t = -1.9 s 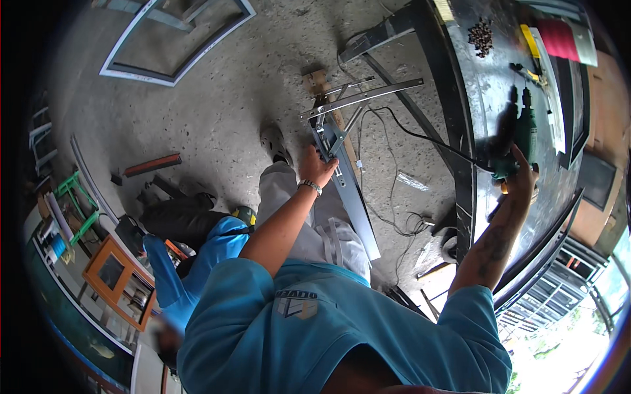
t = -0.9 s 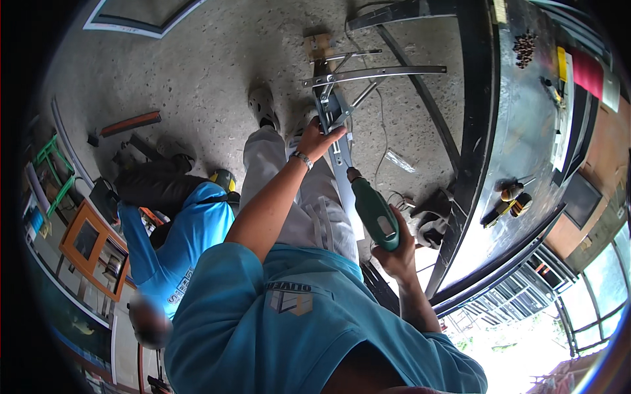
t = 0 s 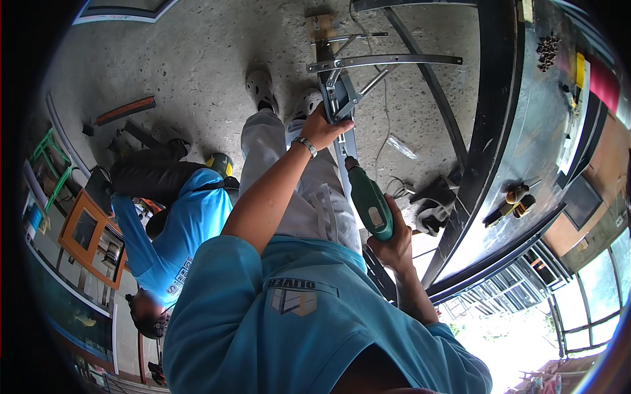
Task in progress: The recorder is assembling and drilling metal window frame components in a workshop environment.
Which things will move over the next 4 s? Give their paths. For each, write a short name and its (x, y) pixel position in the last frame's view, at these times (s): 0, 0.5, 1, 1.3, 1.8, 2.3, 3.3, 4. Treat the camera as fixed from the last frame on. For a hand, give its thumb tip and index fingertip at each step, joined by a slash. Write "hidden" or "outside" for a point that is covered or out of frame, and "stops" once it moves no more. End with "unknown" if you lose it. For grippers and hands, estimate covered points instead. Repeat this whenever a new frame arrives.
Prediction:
green corded electric drill: (370, 203) (348, 204) (347, 202) (348, 204) (515, 208) (552, 164) (546, 152) (546, 152)
dark metal window frame with silver hinges: (339, 128) (342, 121) (343, 120) (342, 120) (339, 129) (329, 136) stops
screwdriver with black and yellow handle: (520, 190) (520, 190) (520, 190) (520, 190) (520, 190) (520, 190) (519, 216) (365, 234)
left hand: (353, 125)/(340, 113) (351, 121)/(340, 109) (351, 124)/(336, 109) (351, 125)/(336, 111) (347, 125)/(336, 107) (471, 58)/(473, 36) (373, 139)/(375, 133) (328, 169)/(333, 172)
right hand: (377, 236)/(388, 195) (351, 234)/(366, 194) (354, 234)/(366, 191) (353, 234)/(365, 194) (495, 244)/(508, 205) (542, 178)/(540, 152) (515, 247)/(523, 223) (371, 256)/(376, 239)

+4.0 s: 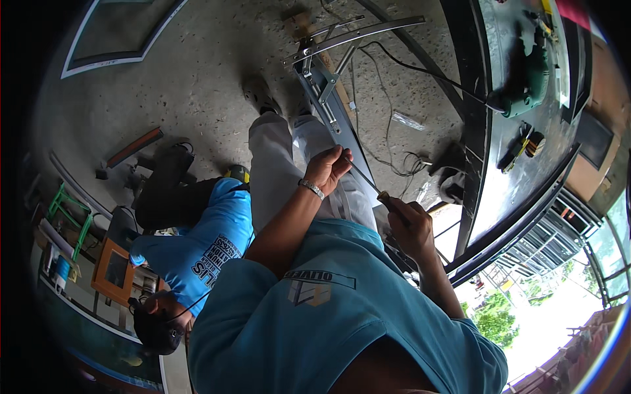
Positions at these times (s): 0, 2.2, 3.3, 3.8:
dark metal window frame with silver hinges: (330, 113) (335, 89) (337, 86) (332, 85)
screwdriver with black and yellow handle: (385, 198) (385, 157) stops
left hand: (337, 146)/(342, 149) (373, 128)/(378, 130) (373, 124)/(377, 129) (369, 124)/(372, 129)
right hand: (394, 217)/(395, 199) (389, 162)/(384, 161) (381, 167)/(379, 160) (390, 163)/(384, 158)

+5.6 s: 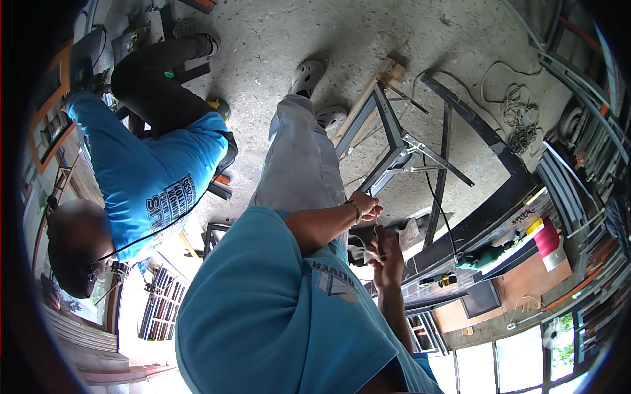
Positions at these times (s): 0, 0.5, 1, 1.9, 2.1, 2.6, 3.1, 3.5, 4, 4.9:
dark metal window frame with silver hinges: (376, 145) (372, 144) (376, 145) (372, 150) (372, 147) (380, 143) (381, 139) (380, 136) (379, 135) (364, 179)
screwdriver with black and yellow handle: (379, 234) (374, 235) (379, 233) (373, 230) (374, 230) (394, 222) (404, 209) (416, 202) (415, 198) (468, 276)
left hand: (374, 196)/(375, 202) (373, 200)/(373, 204) (373, 198)/(373, 206) (369, 195)/(368, 202) (369, 196)/(366, 203) (392, 188)/(389, 192) (400, 167)/(400, 174) (402, 165)/(401, 170) (403, 165)/(400, 170) (384, 160)/(379, 148)
right hand: (385, 241)/(386, 230) (365, 251)/(374, 239) (372, 245)/(378, 235) (381, 235)/(375, 227) (381, 234)/(376, 230) (383, 240)/(397, 228) (396, 226)/(409, 211) (413, 217)/(421, 204) (415, 210)/(417, 201) (454, 275)/(459, 280)

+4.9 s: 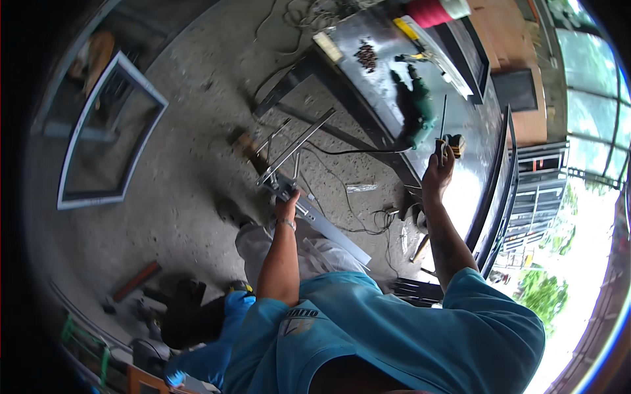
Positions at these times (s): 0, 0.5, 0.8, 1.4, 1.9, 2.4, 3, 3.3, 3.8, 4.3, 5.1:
dark metal window frame with silver hinges: (311, 212) (311, 214) (285, 216) (258, 285) (325, 351) (399, 334) (442, 317) (454, 321) (453, 327) (469, 343) (474, 338)
left hand: (297, 190)/(291, 187) (264, 198)/(269, 199) (252, 219)/(254, 216) (272, 294)/(235, 234) (206, 366)/(226, 259) (400, 361)/(406, 268) (495, 317)/(489, 267) (500, 316)/(500, 275) (427, 315)/(441, 287) (476, 330)/(492, 301) (473, 347)/(490, 340)
right hand: (432, 156)/(445, 148) (420, 156)/(426, 151) (339, 217)/(340, 209) (290, 141)/(313, 108) (517, 376)/(519, 283) (447, 326)/(464, 294) (433, 332)/(464, 309) (450, 335)/(476, 312) (464, 354)/(486, 331) (463, 358)/(478, 342) (465, 331)/(483, 311)

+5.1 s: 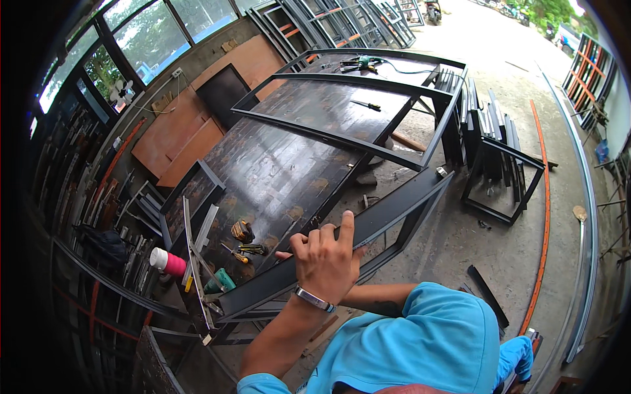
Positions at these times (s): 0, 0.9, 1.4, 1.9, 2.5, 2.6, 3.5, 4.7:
dark metal window frame with silver hinges: (340, 251) (314, 350) (295, 372) (298, 382) (324, 372) (317, 373) (413, 288) (508, 183)
left hand: (358, 248)/(342, 214) (189, 273)/(208, 267) (132, 272)/(140, 241) (168, 286)/(200, 273) (248, 362)/(274, 348) (251, 367)/(274, 351) (337, 327)/(333, 314) (381, 229)/(379, 236)
right hand: (304, 297)/(294, 256) (383, 333)/(327, 310) (375, 371)/(318, 356) outside/(320, 377) outside/(318, 381) outside/(307, 383) (473, 274)/(442, 247) (499, 183)/(499, 183)

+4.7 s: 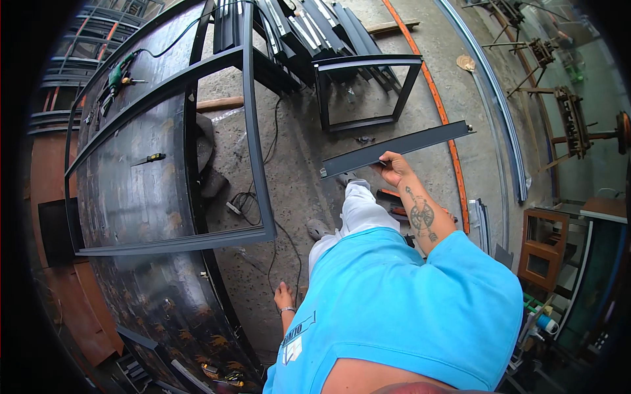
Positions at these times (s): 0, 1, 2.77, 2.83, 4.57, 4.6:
dark metal window frame with silver hinges: (396, 150) (360, 91) hidden hidden hidden hidden
left hand: (283, 282)/(286, 284) (355, 268)/(354, 274) (390, 339)/(392, 332) (388, 348)/(389, 342) outside outside
right hand: (382, 158)/(381, 154) (352, 108)/(355, 106) (295, 355)/(291, 352) (296, 358)/(293, 355) (350, 383)/(346, 378) (348, 384)/(343, 379)

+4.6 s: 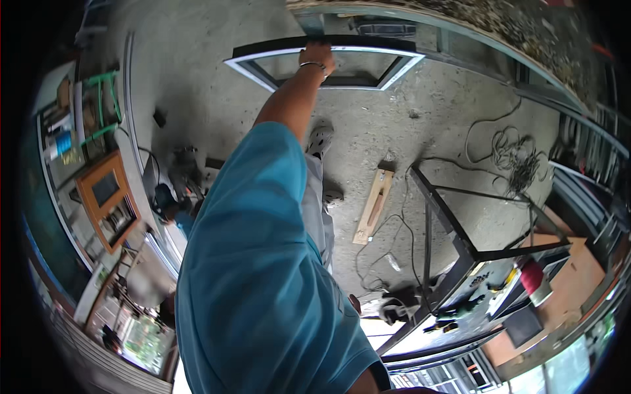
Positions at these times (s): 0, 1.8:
metal window frame with pale protective film: (324, 63) (326, 143)
left hand: (326, 58)/(325, 46) (322, 172)/(330, 169)

